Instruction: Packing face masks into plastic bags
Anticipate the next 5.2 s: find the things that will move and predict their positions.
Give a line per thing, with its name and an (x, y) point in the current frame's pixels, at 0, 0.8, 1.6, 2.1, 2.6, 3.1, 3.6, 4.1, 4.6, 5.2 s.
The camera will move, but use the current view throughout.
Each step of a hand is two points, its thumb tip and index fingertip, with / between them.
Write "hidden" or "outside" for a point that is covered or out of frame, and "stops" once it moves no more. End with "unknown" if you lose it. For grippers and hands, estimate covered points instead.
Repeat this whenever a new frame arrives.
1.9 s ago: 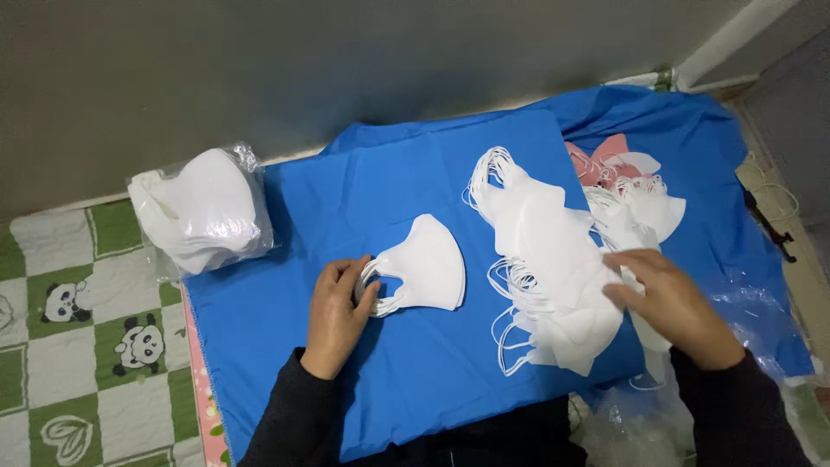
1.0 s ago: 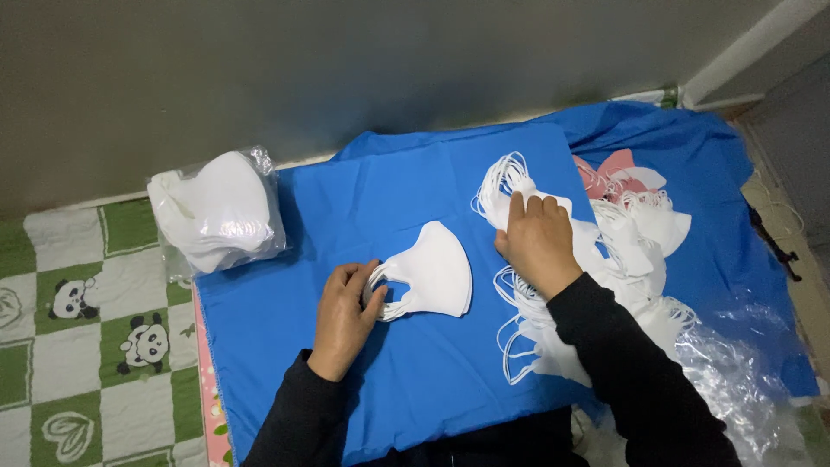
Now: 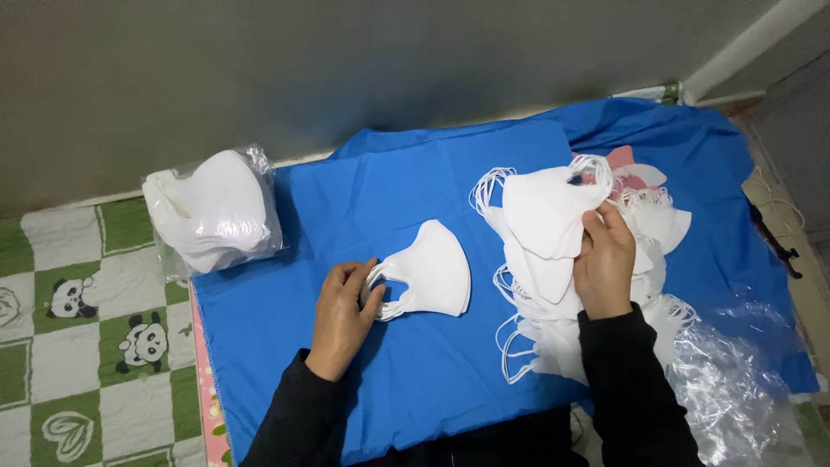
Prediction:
white face mask: hidden hidden hidden hidden (594, 312) (585, 310) (568, 336) (477, 319) (456, 345) (430, 272)
left hand: (381, 287)/(375, 262) (383, 291)/(372, 262) (384, 291)/(373, 261) (384, 290)/(374, 260) (383, 290)/(373, 259) (384, 291)/(373, 260) (387, 295)/(371, 258) (422, 354)/(425, 323) (430, 345)/(436, 329) (372, 284)/(372, 263)
right hand: (593, 214)/(592, 197) (629, 235)/(639, 203) (650, 279)/(656, 252) (598, 314)/(605, 294) (578, 322)/(589, 290) (598, 315)/(597, 320) (635, 325)/(622, 300) (514, 311)/(502, 286) (484, 326)/(490, 277) (456, 266)/(451, 237)

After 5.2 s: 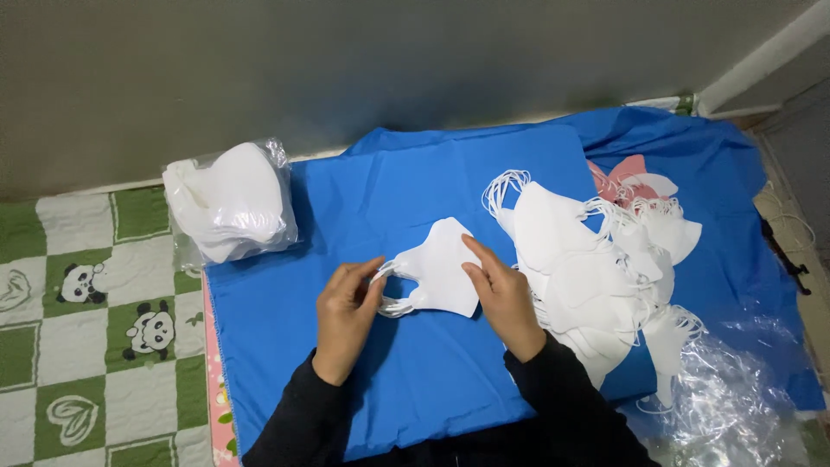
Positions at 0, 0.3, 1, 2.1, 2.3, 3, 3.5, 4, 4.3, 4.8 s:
white face mask: hidden hidden hidden (501, 332) (465, 352) (446, 274) (440, 264) stops
left hand: (382, 279)/(383, 257) (389, 280)/(388, 259) (384, 281)/(386, 259) (461, 377)/(463, 316) (470, 390)/(478, 324) (387, 285)/(387, 257) (387, 281)/(382, 248) (381, 285)/(389, 257) (391, 283)/(383, 253) (395, 284)/(382, 253)
right hand: (467, 264)/(462, 235) (465, 264)/(463, 237) (471, 275)/(459, 248) (521, 347)/(517, 315) (481, 360)/(466, 322) (484, 278)/(483, 247) (474, 261)/(465, 233) (479, 268)/(456, 240) (516, 296)/(509, 278) (585, 318)/(597, 284)

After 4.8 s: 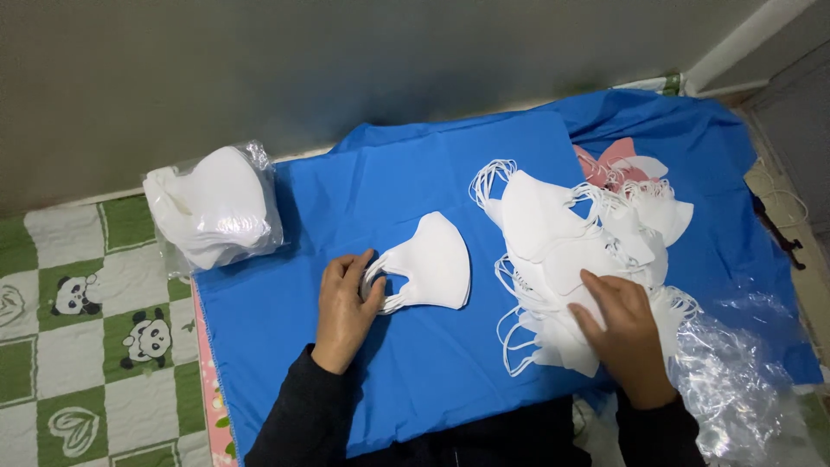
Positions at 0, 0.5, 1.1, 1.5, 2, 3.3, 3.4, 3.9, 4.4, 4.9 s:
loose bunch of white masks: (537, 213) (537, 213) (537, 213) (537, 213) (537, 213) (537, 213) (537, 213) (537, 213) (548, 206) (599, 209)
small bunch of white masks: (577, 275) (577, 275) (587, 276) (579, 280) (578, 310) (585, 311) (571, 320) stops
right hand: (575, 309)/(586, 275) (552, 293)/(566, 268) (586, 312)/(576, 274) (587, 329)/(586, 298) (628, 322)/(623, 320) (625, 299)/(635, 274) (585, 278)/(584, 258) (518, 255)/(522, 210) (562, 221)/(558, 197) (647, 255)/(632, 232)

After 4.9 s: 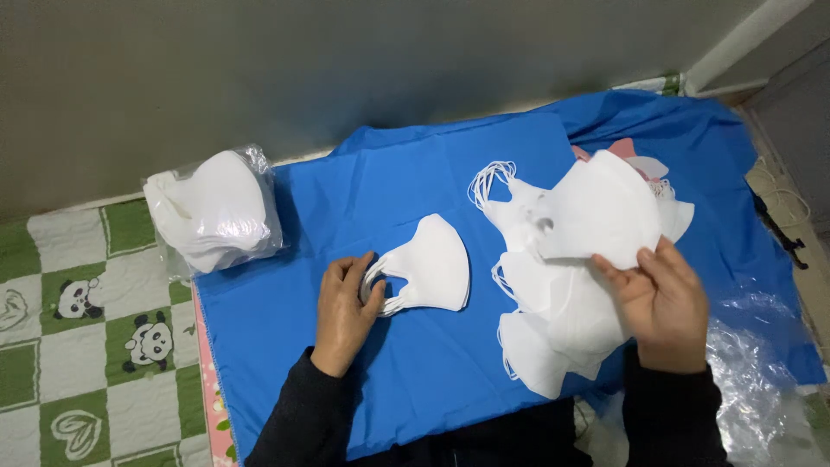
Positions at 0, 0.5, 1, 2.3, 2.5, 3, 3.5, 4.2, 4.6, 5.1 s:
loose bunch of white masks: (599, 211) (566, 253) stops
white face mask: hidden hidden (574, 267) (442, 335) (439, 329) (424, 266) (422, 269) (430, 265) stops
left hand: (383, 286)/(371, 256) (383, 283)/(371, 255) (381, 283)/(370, 251) (428, 333)/(431, 321) (425, 328)/(428, 314) (373, 281)/(373, 263) (373, 284)/(372, 256) (381, 284)/(371, 250) stops
right hand: (648, 257)/(633, 234) (615, 280)/(609, 264) (567, 280)/(591, 277) (481, 350)/(485, 285) (475, 328)/(476, 330) (466, 259)/(465, 228) (457, 263)/(448, 237) (464, 295)/(455, 268) (591, 307)/(610, 270) (603, 295)/(603, 282)

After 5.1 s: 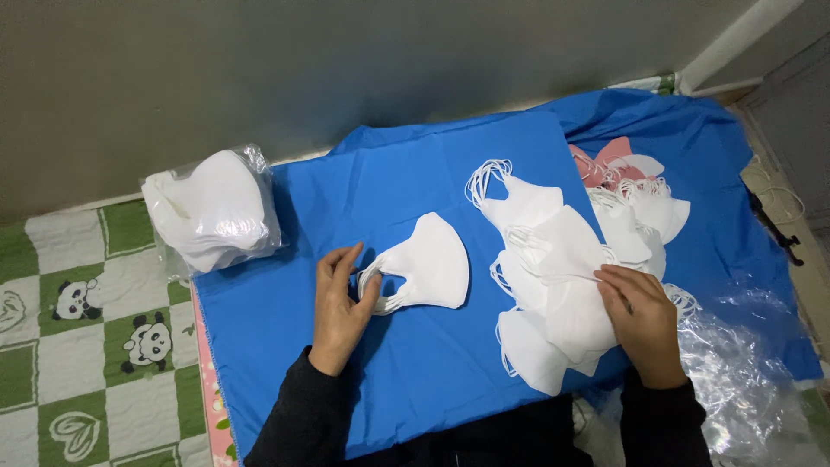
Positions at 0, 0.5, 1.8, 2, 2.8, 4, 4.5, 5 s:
neat stack of white masks: (429, 265) (429, 265) (429, 265) (429, 265) (429, 265) (428, 267) (414, 310) (420, 315)
white face mask: (565, 256) (562, 245) (482, 355) (454, 338) (430, 260) hidden hidden hidden
left hand: (381, 280)/(363, 247) (380, 279)/(363, 247) (437, 385)/(445, 295) (428, 337)/(425, 332) (369, 276)/(364, 255) (432, 269)/(399, 250) (413, 320)/(396, 284) (422, 331)/(401, 285)
right hand: (599, 290)/(599, 277) (616, 263)/(620, 253) (495, 327)/(461, 278) (478, 299)/(462, 248) (469, 261)/(462, 230) (443, 277)/(465, 232) (444, 330)/(439, 271) (443, 337)/(453, 272)

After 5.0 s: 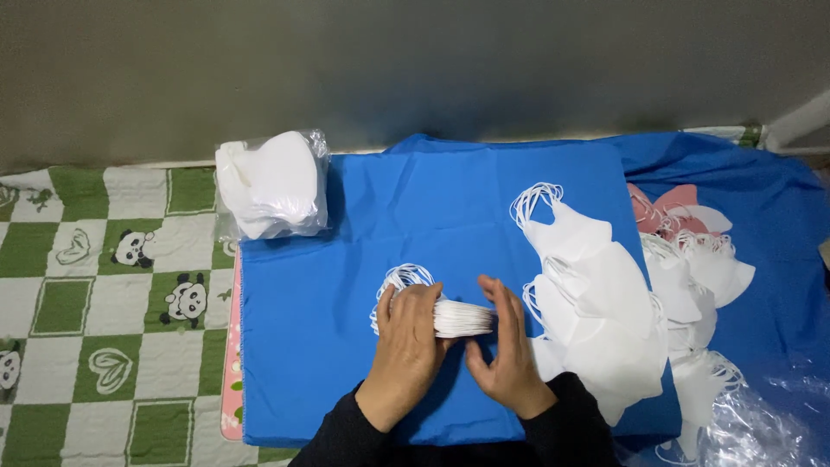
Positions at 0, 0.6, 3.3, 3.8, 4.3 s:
neat stack of white masks: (455, 318) (460, 327) (436, 313) stops
left hand: (452, 334)/(440, 285) (451, 330)/(453, 299) (395, 295)/(387, 279) (394, 296)/(386, 277) (508, 387)/(496, 270)

